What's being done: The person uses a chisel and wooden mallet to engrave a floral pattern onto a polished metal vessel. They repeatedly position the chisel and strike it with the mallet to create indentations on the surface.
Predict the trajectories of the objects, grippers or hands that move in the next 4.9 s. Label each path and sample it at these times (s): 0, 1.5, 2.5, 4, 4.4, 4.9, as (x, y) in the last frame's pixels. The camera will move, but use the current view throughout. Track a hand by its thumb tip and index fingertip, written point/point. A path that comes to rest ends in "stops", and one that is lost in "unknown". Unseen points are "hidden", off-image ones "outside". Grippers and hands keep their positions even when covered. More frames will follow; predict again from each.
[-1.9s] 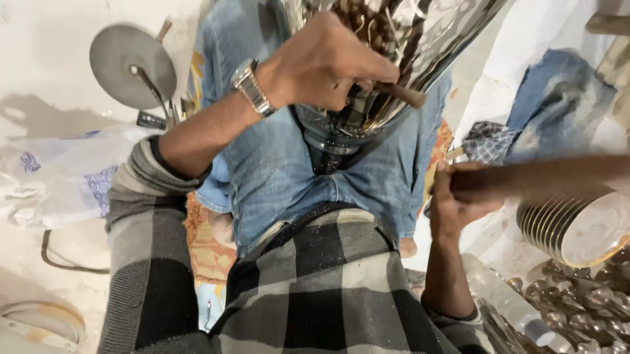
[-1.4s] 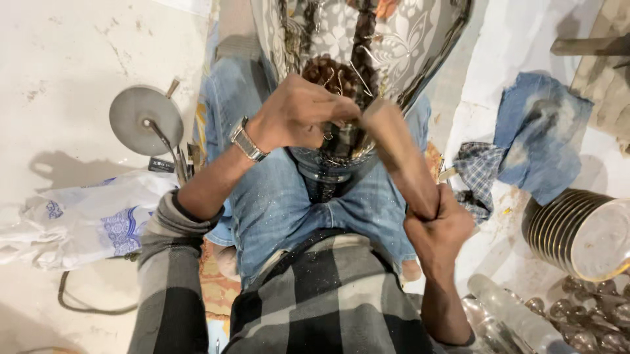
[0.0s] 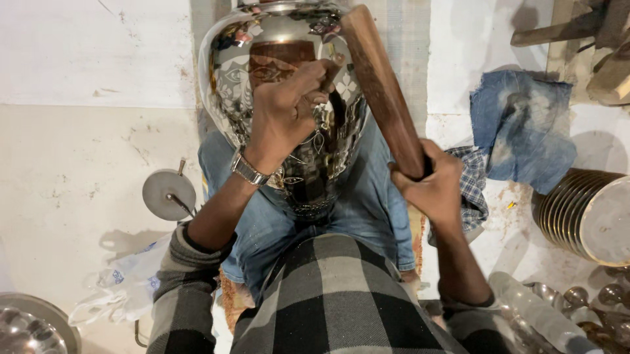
small metal chisel: (325, 83) (315, 110) (322, 116) (318, 123) stops
long wooden mallet stick: (387, 96) (333, 77) (270, 41) (299, 66) (285, 64) (263, 60)
left hand: (310, 100)/(321, 62) (304, 106)/(310, 87) (308, 110)/(314, 93) (301, 116)/(303, 89) (297, 118)/(305, 98) (302, 121)/(311, 102)
right hand: (395, 168)/(405, 147) (431, 116)/(434, 96) (408, 110)/(410, 90) (424, 127)/(420, 94) (418, 123)/(425, 109) (392, 123)/(400, 100)

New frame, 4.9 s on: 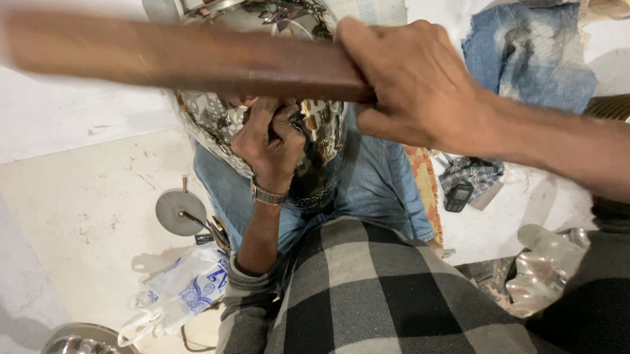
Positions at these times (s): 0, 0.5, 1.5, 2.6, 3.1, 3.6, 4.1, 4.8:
small metal chisel: (289, 111) (290, 108) (311, 91) (320, 94) (322, 96) (316, 106) (310, 104) (301, 68)
long wooden mallet stick: (207, 59) (274, 70) (380, 49) (366, 63) (401, 64) (331, 73) (339, 84) (385, 115)
left hand: (276, 113)/(279, 91) (276, 107)/(279, 88) (288, 112)/(306, 78) (290, 115)/(310, 90) (293, 121)/(310, 91) (294, 121)/(312, 94) (285, 108)/(303, 99) (275, 86)/(292, 60)
right hand: (364, 92)/(364, 65) (388, 89)/(387, 65) (408, 109)/(416, 86) (409, 125)/(412, 102) (410, 127)/(418, 105) (411, 123)/(418, 103) (412, 148)/(415, 127) (377, 181)/(392, 152)

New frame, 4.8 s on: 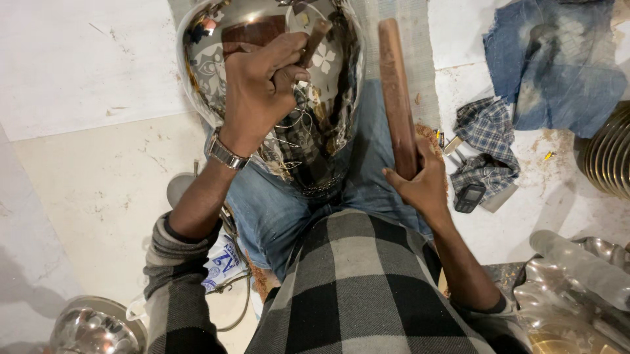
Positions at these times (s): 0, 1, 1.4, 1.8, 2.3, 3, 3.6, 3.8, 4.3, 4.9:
small metal chisel: (311, 46) (319, 61) (314, 64) (316, 58) (308, 71) (303, 77) (301, 85) (296, 80) (296, 96) (297, 110)
long wooden mallet stick: (398, 103) (371, 52) (345, 29) (399, 17) (321, 32) (300, 30) (287, 40) (315, 19) (282, 62) (225, 52)
left hand: (284, 65)/(302, 37) (286, 67)/(313, 47) (284, 71)/(309, 51) (284, 75)/(308, 51) (283, 81)/(300, 58) (282, 90)/(295, 64) (284, 96)/(292, 76) (282, 96)/(286, 75) (283, 106)/(285, 77) (283, 113)/(285, 89)
right hand: (384, 171)/(402, 142) (431, 135)/(440, 112) (423, 118)/(428, 95) (418, 101)/(424, 71) (417, 100)/(424, 67) (411, 92)/(407, 71) (388, 97)/(393, 69) (389, 90)/(393, 60) (402, 99)/(390, 73) (380, 107)/(373, 74)

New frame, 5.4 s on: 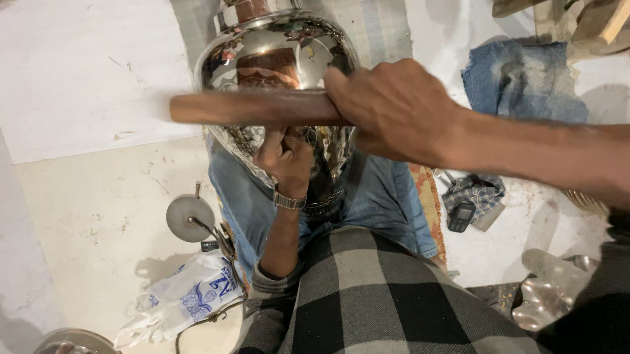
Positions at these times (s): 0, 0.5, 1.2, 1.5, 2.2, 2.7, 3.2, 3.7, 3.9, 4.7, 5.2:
small metal chisel: (293, 133) (294, 137) (202, 186) (223, 178) (206, 219) (209, 220) (208, 167) (272, 26) (279, 34) (292, 56) (290, 59)
long wooden mallet stick: (271, 108) (259, 112) (381, 159) (374, 152) (330, 134) (311, 129) (323, 124) (373, 114) (372, 104) (377, 13) outside
large polished metal vase: (283, 102) (283, 102) (283, 102) (283, 102) (279, 106) (271, 100) (277, 89) (270, 91) stops
left hand: (287, 125)/(285, 109) (301, 132)/(284, 118) (215, 185)/(201, 177) (233, 178)/(224, 169) (216, 220)/(208, 210) (218, 225)/(214, 213) (219, 163)/(210, 146) (272, 59)/(263, 14) (269, 64)/(271, 22) (258, 77)/(277, 49) (256, 75)/(277, 55)
right hand: (359, 119)/(352, 95) (352, 121)/(344, 104) (361, 201)/(370, 190) (354, 198)/(364, 192) (298, 188)/(315, 177) (288, 183)/(305, 173) (311, 182)/(325, 169) (351, 165)/(363, 157) (360, 159)/(370, 150) (372, 109)/(378, 91) (361, 75)/(368, 56)

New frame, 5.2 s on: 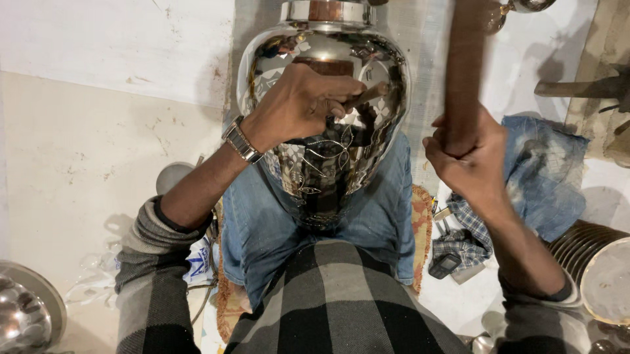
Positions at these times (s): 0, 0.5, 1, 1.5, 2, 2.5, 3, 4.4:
small metal chisel: (364, 97) (359, 101) (360, 99) (363, 100) (360, 102) (360, 100) (358, 103) (348, 109)
long wooden mallet stick: (465, 74) (396, 74) (427, 70) (482, 61) (403, 83) (444, 74) (473, 76) (397, 98)
left hand: (324, 100)/(354, 90) (318, 98)/(352, 91) (317, 95)/(349, 93) (321, 97)/(350, 96) (316, 99)/(351, 87) (319, 101)/(346, 94) (318, 104)/(344, 100) (310, 106)/(337, 105)
right hand: (430, 141)/(443, 126) (425, 149)/(436, 132) (433, 151)/(444, 137) (423, 146)/(437, 132) (419, 162)/(430, 149) (418, 157)/(432, 148) (413, 162)/(427, 149) (413, 170)/(424, 158)

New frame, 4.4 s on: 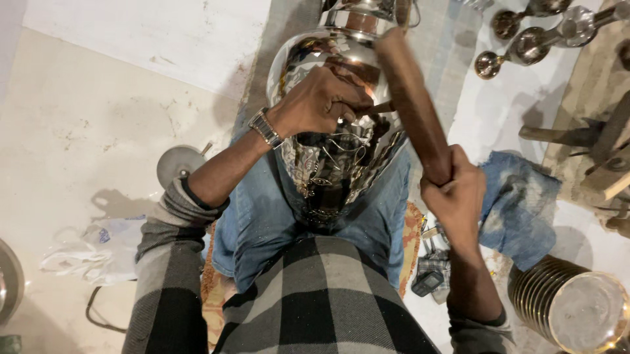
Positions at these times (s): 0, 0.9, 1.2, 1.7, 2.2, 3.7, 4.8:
small metal chisel: (372, 110) (367, 116) (366, 115) (363, 118) (359, 110) (354, 121) (348, 123)
long wooden mallet stick: (415, 108) (432, 113) (474, 119) (403, 120) (469, 122) (473, 109) (439, 113)
left hand: (338, 102)/(364, 104) (331, 109)/(357, 108) (332, 111)/(362, 107) (323, 112)/(356, 112) (324, 111)/(355, 102) (322, 112)/(354, 117) (320, 116)/(349, 116)
right hand: (421, 174)/(433, 164) (420, 180)/(428, 175) (419, 176)/(431, 165) (418, 176)/(428, 169) (398, 186)/(413, 174) (409, 171)/(421, 158) (407, 176)/(419, 165)

